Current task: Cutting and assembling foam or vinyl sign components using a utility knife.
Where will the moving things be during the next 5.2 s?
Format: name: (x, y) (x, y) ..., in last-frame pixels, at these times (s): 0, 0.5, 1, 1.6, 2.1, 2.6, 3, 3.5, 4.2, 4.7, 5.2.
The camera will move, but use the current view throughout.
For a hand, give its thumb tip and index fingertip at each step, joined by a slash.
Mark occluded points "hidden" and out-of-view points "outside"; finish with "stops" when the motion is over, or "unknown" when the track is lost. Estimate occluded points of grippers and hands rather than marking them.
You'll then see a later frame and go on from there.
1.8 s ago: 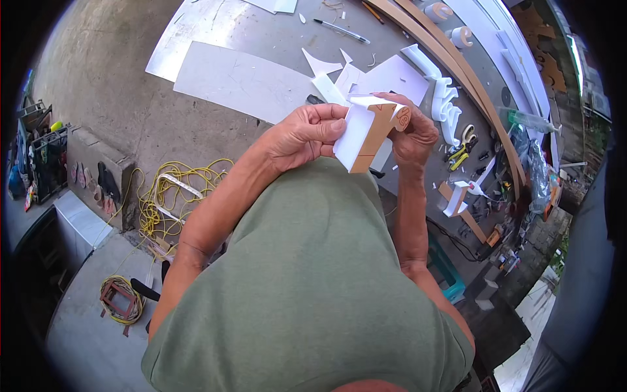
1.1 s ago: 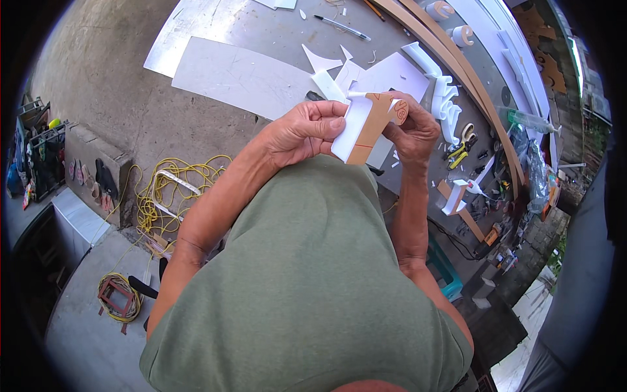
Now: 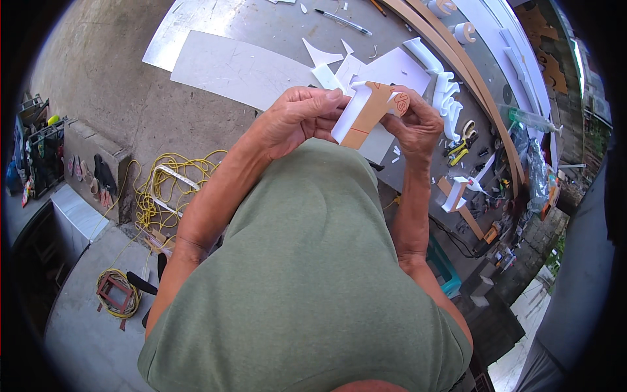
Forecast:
white letter-shaped sign piece with brown paper face: (369, 113) (375, 113) (376, 114) (376, 113) (375, 114) (372, 116) (371, 110) (345, 94) (352, 99) (353, 96) (357, 96)
left hand: (337, 101)/(354, 104) (375, 140)/(362, 105) (375, 143)/(364, 107) (373, 142)/(363, 106) (369, 146)/(362, 105) (363, 150)/(364, 101) (360, 140)/(361, 101) (322, 104)/(348, 102) (338, 113)/(355, 105) (342, 111)/(355, 103) (349, 120)/(343, 88)
right hand: (377, 116)/(389, 88) (379, 117)/(392, 88) (380, 118)/(394, 89) (380, 118)/(394, 90) (383, 120)/(398, 90) (384, 121)/(400, 93) (380, 119)/(396, 87) (376, 112)/(378, 74) (376, 113)/(384, 78) (382, 111)/(379, 77) (395, 99)/(378, 77)

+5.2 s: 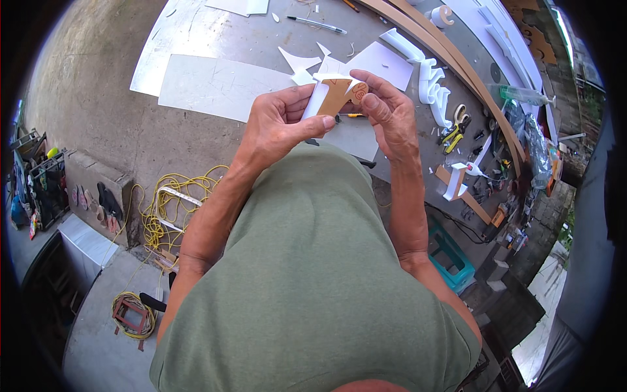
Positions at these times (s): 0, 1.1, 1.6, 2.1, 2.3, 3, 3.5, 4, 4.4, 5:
white letter-shaped sign piece with brown paper face: (333, 97) (344, 109) (327, 142) (325, 147) (324, 145) (331, 146) (325, 144) (323, 132) (322, 129) (293, 78)
left hand: (327, 122)/(320, 91) (319, 117)/(326, 96) (334, 173)/(326, 107) (329, 174)/(324, 120) (328, 173)/(324, 119) (324, 177)/(317, 107) (324, 155)/(318, 114) (326, 120)/(316, 121) (327, 114)/(316, 121) (264, 58)/(285, 59)
right hand: (370, 94)/(353, 75) (378, 103)/(370, 78) (343, 154)/(348, 114) (341, 162)/(344, 119) (341, 161)/(343, 119) (347, 162)/(352, 117) (345, 142)/(345, 114) (333, 104)/(327, 104) (334, 100)/(325, 103) (332, 115)/(333, 91)

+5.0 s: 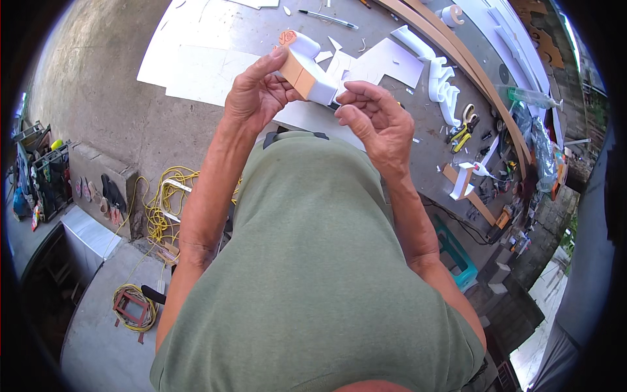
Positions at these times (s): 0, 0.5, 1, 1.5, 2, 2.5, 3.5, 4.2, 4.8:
white letter-shaped sign piece with brown paper face: (306, 71) (311, 73) (319, 73) (319, 76) (324, 79) (350, 84) (343, 88) (348, 107) (348, 111)
left hand: (277, 49)/(298, 52) (276, 52)/(303, 52) (297, 55)/(310, 62) (300, 58)/(315, 71) (310, 63)/(317, 76) (355, 102)/(322, 56) (351, 109)/(319, 55) (357, 135)/(347, 72) (359, 139)/(343, 76)
right hand: (345, 107)/(347, 84) (326, 115)/(347, 81) (339, 110)/(350, 80) (339, 113)/(347, 85) (335, 115)/(346, 83) (345, 115)/(364, 84) (336, 119)/(360, 87) (366, 143)/(376, 69) (362, 138)/(371, 79)

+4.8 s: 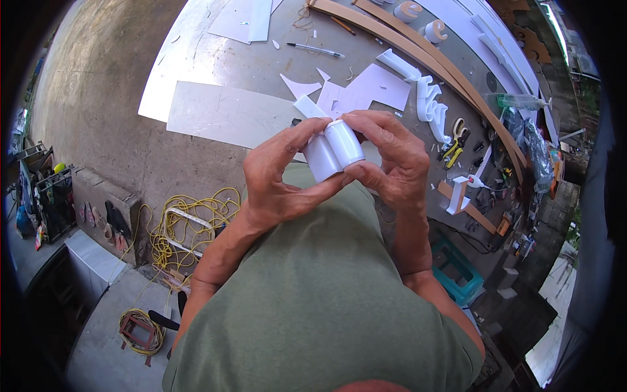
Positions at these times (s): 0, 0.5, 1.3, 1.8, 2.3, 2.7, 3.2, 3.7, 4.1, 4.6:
white letter-shaped sign piece with brown paper face: (332, 150) (330, 145) (311, 141) (307, 130) (308, 123) (314, 117) (314, 126) (313, 128) (302, 133) (289, 132)
left hand: (346, 173)/(326, 117) (343, 169)/(322, 114) (297, 140)/(308, 106) (291, 123)/(297, 100) (297, 120)/(296, 96) (309, 105)/(305, 103) (304, 117)/(306, 115) (302, 121)/(309, 119) (311, 144)/(309, 111) (291, 139)/(289, 104)
right hand: (346, 175)/(351, 118) (343, 169)/(350, 114) (364, 123)/(350, 106) (343, 139)/(331, 136) (327, 150)/(329, 128) (336, 126)/(327, 130) (335, 128)/(330, 137) (333, 131)/(330, 134) (321, 144)/(328, 138) (349, 143)/(347, 131)

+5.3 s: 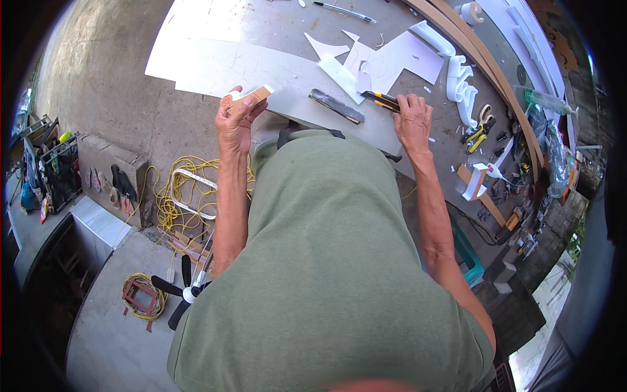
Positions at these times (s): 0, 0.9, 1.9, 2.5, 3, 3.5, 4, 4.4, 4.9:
white letter-shaped sign piece with brown paper face: (249, 97) (243, 116) (243, 114) (244, 115) (243, 117) (243, 116) (242, 114) (250, 104) (293, 65)
yellow and black utility knife: (388, 102) (272, 108) (270, 103) (266, 103) (271, 106) (280, 111) (277, 95) (271, 79) (341, 51)
left hand: (250, 100)/(242, 88) (244, 116)/(236, 107) (245, 115)/(237, 106) (246, 115)/(238, 108) (245, 116)/(237, 109) (244, 116)/(236, 108) (245, 116)/(236, 107) (256, 109)/(240, 79) (305, 76)/(279, 31)
right hand: (398, 112)/(399, 100) (288, 127)/(292, 112) (291, 123)/(290, 105) (286, 122)/(289, 108) (292, 127)/(290, 111) (297, 132)/(298, 117) (291, 112)/(294, 97) (275, 102)/(287, 89) (323, 78)/(329, 67)

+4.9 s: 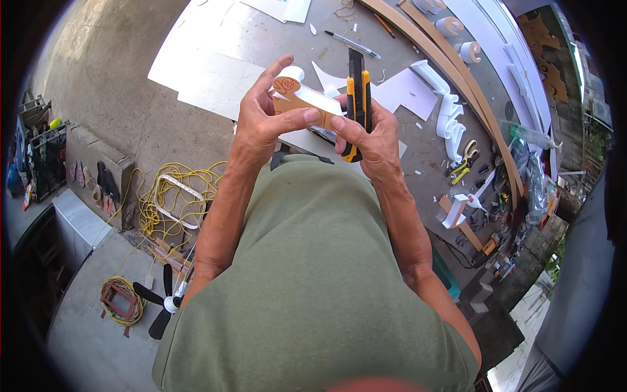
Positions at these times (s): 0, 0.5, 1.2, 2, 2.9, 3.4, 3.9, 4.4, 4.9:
white letter-shaped sign piece with brown paper face: (305, 102) (327, 83) (351, 96) (347, 101) (336, 100) (323, 97) (301, 92) (305, 93) (307, 95)
yellow and black utility knife: (358, 103) (376, 104) (379, 113) (378, 115) (378, 117) (364, 108) (347, 115) (340, 113) (339, 114)
left hand: (317, 117)/(293, 63) (326, 97)/(326, 79) (346, 114)/(336, 97) (309, 92)/(318, 71) (334, 119)/(321, 70) (323, 116)/(322, 92) (299, 102)/(302, 82) (305, 106)/(302, 82) (308, 110)/(303, 85)
right hand: (333, 121)/(336, 106) (349, 112)/(352, 98) (364, 120)/(355, 109) (360, 131)/(351, 112) (336, 140)/(349, 113) (330, 125)/(340, 108) (348, 131)/(349, 119) (338, 133)/(350, 120) (337, 134)/(350, 125)

